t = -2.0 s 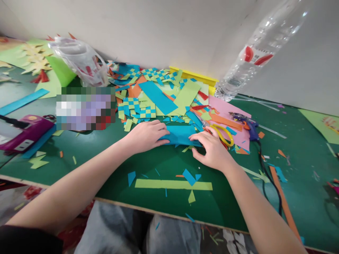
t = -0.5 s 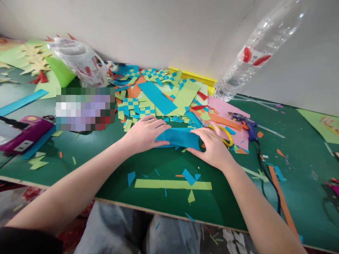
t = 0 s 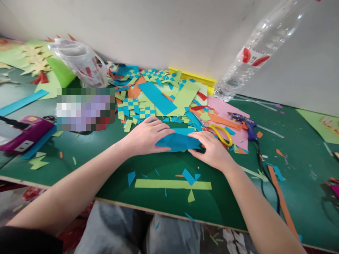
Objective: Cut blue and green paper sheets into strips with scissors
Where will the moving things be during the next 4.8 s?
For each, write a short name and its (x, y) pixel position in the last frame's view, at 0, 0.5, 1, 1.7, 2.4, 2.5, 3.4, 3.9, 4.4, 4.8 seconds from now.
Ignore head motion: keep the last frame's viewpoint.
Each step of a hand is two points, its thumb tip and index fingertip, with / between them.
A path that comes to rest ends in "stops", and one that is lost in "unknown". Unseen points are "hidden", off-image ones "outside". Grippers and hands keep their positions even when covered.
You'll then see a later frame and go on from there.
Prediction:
long blue paper strip: (177, 141) (176, 137) (175, 135) (174, 131) (182, 130) (183, 130) (190, 119) (198, 122) (201, 122) (205, 121)
left hand: (171, 148)/(174, 133) (167, 145)/(177, 127) (163, 136)/(169, 134) (167, 136)/(168, 123) (166, 135)/(162, 129) (167, 135)/(162, 131) (172, 135)/(168, 131) (175, 138)/(167, 137) (174, 138)/(166, 139) (174, 140)/(164, 141)
right hand: (191, 148)/(188, 137) (194, 143)/(193, 144) (195, 142)/(194, 142) (201, 139)/(198, 137) (210, 130)/(215, 123) (212, 129)/(220, 120) (175, 128)/(175, 126) (183, 130)/(184, 129) (184, 131)/(185, 132) (183, 131)/(184, 133)

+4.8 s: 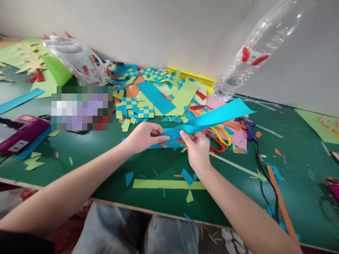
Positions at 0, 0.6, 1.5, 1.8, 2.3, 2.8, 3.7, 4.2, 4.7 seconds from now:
long blue paper strip: (204, 121) (204, 123) (201, 123) (196, 124) (200, 123) (197, 124) (189, 129) stops
left hand: (172, 140)/(163, 140) (175, 144)/(170, 144) (174, 146)/(169, 148) (173, 146)/(169, 149) (173, 148)/(168, 150) (173, 155)/(168, 157) (173, 157)/(163, 158) (173, 160)/(165, 160) (174, 158)/(169, 160)
right hand: (182, 131)/(183, 133) (179, 133)/(179, 134) (178, 133)/(179, 137) (181, 131)/(180, 134) (181, 131)/(181, 137) (179, 134)/(180, 142) (187, 127)/(187, 131) stops

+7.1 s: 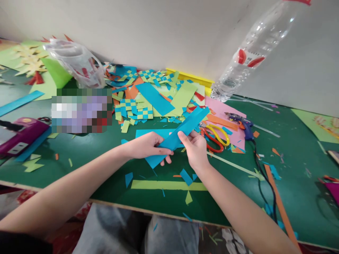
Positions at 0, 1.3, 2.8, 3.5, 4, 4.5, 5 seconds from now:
long blue paper strip: (177, 136) (178, 137) (173, 137) (161, 115) (159, 109) (142, 121) (141, 119)
left hand: (174, 154)/(171, 159) (172, 155)/(168, 160) (163, 150)/(159, 155) (140, 104)/(136, 109) (145, 106)/(144, 113) (173, 138)/(166, 148) (172, 138)/(164, 148)
right hand: (180, 132)/(177, 133) (187, 126)/(184, 127) (199, 120)/(200, 125) (188, 125)/(192, 128) (186, 126)/(192, 132) (175, 137)/(180, 141) (174, 139)/(173, 141)

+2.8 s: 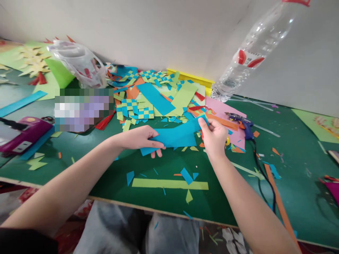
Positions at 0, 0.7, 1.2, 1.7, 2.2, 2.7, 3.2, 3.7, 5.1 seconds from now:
long blue paper strip: (174, 135) (162, 114) (161, 109) (143, 120) (142, 118) (140, 118) (146, 119) (158, 117) (159, 116)
left hand: (164, 148)/(160, 153) (141, 103)/(138, 108) (147, 105)/(145, 113) (173, 137)/(167, 147) (173, 136)/(165, 147) (173, 136)/(165, 147) (171, 130)/(162, 146) (145, 104)/(144, 123) (127, 103)/(124, 89)
right hand: (200, 119)/(200, 124) (189, 124)/(193, 127) (187, 125)/(192, 131) (176, 136)/(181, 140) (174, 138)/(173, 139) (173, 141)/(169, 143) (174, 139)/(173, 141) (179, 135)/(181, 140) (191, 122)/(193, 125)

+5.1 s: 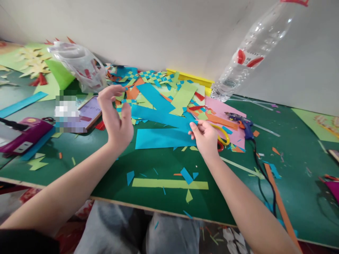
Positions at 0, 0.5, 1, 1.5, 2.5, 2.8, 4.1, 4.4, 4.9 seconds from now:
long blue paper strip: (159, 116) (158, 136) (157, 137) (157, 138) (156, 135) stops
red and yellow scissors: (219, 136) (219, 136) (219, 136) (219, 136) (212, 130) (210, 125) (201, 140) stops
left hand: (127, 103)/(124, 90) (170, 137)/(177, 128) (172, 157)/(184, 141) (171, 156)/(184, 142) (167, 135)/(173, 133) (163, 130)/(170, 127) (168, 140)/(178, 134) (168, 146)/(178, 134) unknown
right hand: (191, 122)/(192, 125) (180, 132)/(181, 127) (188, 129)/(187, 127) (205, 125)/(203, 120) (209, 132)/(215, 127) (210, 133)/(216, 123) (205, 147)/(202, 135) (205, 145)/(202, 134) (205, 146)/(201, 136)

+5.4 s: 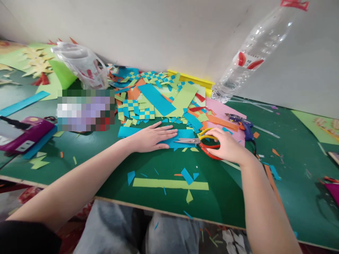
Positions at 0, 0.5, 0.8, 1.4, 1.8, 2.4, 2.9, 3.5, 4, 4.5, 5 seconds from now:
long blue paper strip: (155, 133) (155, 133) (155, 133) (155, 134) (157, 135) (161, 139) stops
red and yellow scissors: (201, 142) (200, 142) (195, 142) (195, 142) (197, 142) (197, 142) (194, 143) (194, 142) (195, 142) (192, 142) (191, 142)
left hand: (169, 148)/(180, 134) (170, 148)/(180, 134) (170, 148)/(180, 134) (170, 149)/(180, 134) (172, 141)/(180, 130) (164, 134)/(173, 129) (165, 135)/(174, 133) unknown
right hand: (205, 148)/(202, 138) (203, 148)/(200, 138) (200, 149)/(197, 140) (199, 150)/(195, 139) (202, 149)/(198, 138) (201, 149)/(198, 139) (199, 150)/(196, 139) (199, 149)/(194, 140) (199, 149)/(195, 139) (196, 149)/(193, 139) (196, 150)/(192, 139)

